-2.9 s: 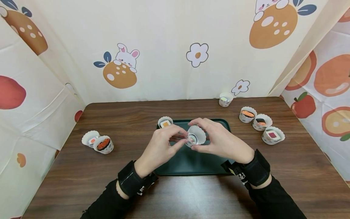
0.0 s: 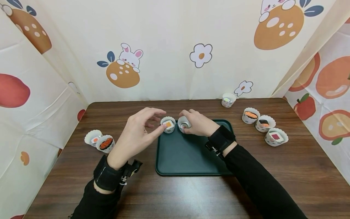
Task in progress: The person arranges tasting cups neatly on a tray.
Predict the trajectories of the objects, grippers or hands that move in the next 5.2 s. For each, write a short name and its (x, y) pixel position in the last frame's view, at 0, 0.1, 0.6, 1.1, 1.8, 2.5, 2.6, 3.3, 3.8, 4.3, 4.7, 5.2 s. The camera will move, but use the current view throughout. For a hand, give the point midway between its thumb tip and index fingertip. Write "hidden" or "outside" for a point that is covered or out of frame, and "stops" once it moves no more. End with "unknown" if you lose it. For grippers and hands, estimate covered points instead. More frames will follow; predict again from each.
left hand: (165, 121) (165, 121) (166, 122) (167, 123) (173, 128) (177, 134) (176, 134) (126, 129) (94, 134) (95, 139) (98, 139) (98, 138)
right hand: (181, 124) (181, 124) (180, 124) (182, 124) (190, 126) (192, 134) (193, 134) (195, 136) (197, 136) (198, 136) stops

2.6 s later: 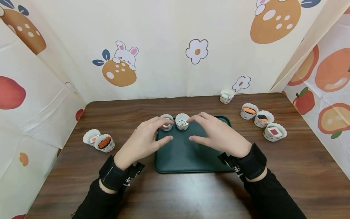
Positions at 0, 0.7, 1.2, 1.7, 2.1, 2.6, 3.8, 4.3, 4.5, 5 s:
paper cup with orange-centered sushi roll: (91, 137) (91, 137) (91, 137) (91, 137) (93, 137) (93, 137) (94, 132) (94, 129) (95, 127) (105, 125)
left hand: (173, 132) (122, 128) (92, 133) (93, 139) (96, 138) (96, 137) (96, 132) (96, 128) (97, 126) (107, 123)
right hand: (190, 131) (192, 133) (193, 133) (195, 133) (196, 132) (196, 130) stops

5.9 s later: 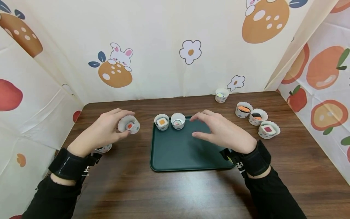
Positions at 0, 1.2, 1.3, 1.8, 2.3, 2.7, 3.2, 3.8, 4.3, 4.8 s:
paper cup with orange-centered sushi roll: (129, 125) (179, 128) (181, 128) (185, 128) (186, 125) (187, 124) (191, 126) (193, 128) (193, 131) (195, 127)
left hand: (131, 124) (181, 128) (183, 129) (185, 128) (184, 127) (182, 126) (185, 127) (188, 128) (185, 127) (176, 122)

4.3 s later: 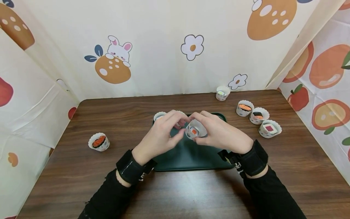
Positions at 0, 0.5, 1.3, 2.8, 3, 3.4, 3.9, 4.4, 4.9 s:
paper cup with orange-centered sushi roll: (195, 130) (197, 127) (200, 120) (196, 119) stops
left hand: (187, 127) (178, 121) (176, 119) (177, 123) (178, 125) (178, 128) (164, 127) (124, 128) (104, 134)
right hand: (192, 131) (194, 128) (197, 120) (196, 118) (198, 118) (200, 121) (200, 125) (200, 129) (198, 133)

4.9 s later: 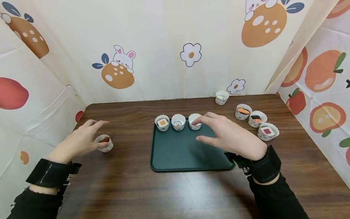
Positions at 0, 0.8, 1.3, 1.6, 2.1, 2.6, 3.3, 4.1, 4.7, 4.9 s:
paper cup with red roe sushi: (104, 143) (104, 143) (105, 143) (106, 143) (112, 143) (121, 142) (138, 138) (158, 130) (169, 127) (172, 127)
left hand: (108, 135) (108, 141) (108, 144) (109, 144) (116, 144) (125, 142) (141, 139) (161, 132) (174, 129) (178, 129)

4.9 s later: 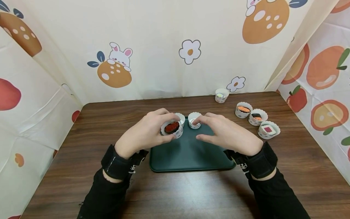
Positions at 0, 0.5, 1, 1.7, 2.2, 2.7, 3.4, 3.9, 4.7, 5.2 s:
paper cup with red roe sushi: (172, 128) (178, 132) (180, 134) (183, 133) (186, 131) (187, 130) (191, 131) (191, 133) (195, 134) (196, 135)
left hand: (178, 130) (184, 133) (186, 132) (188, 129) (189, 129) (186, 128) (187, 128) (187, 127) (191, 128) (191, 131)

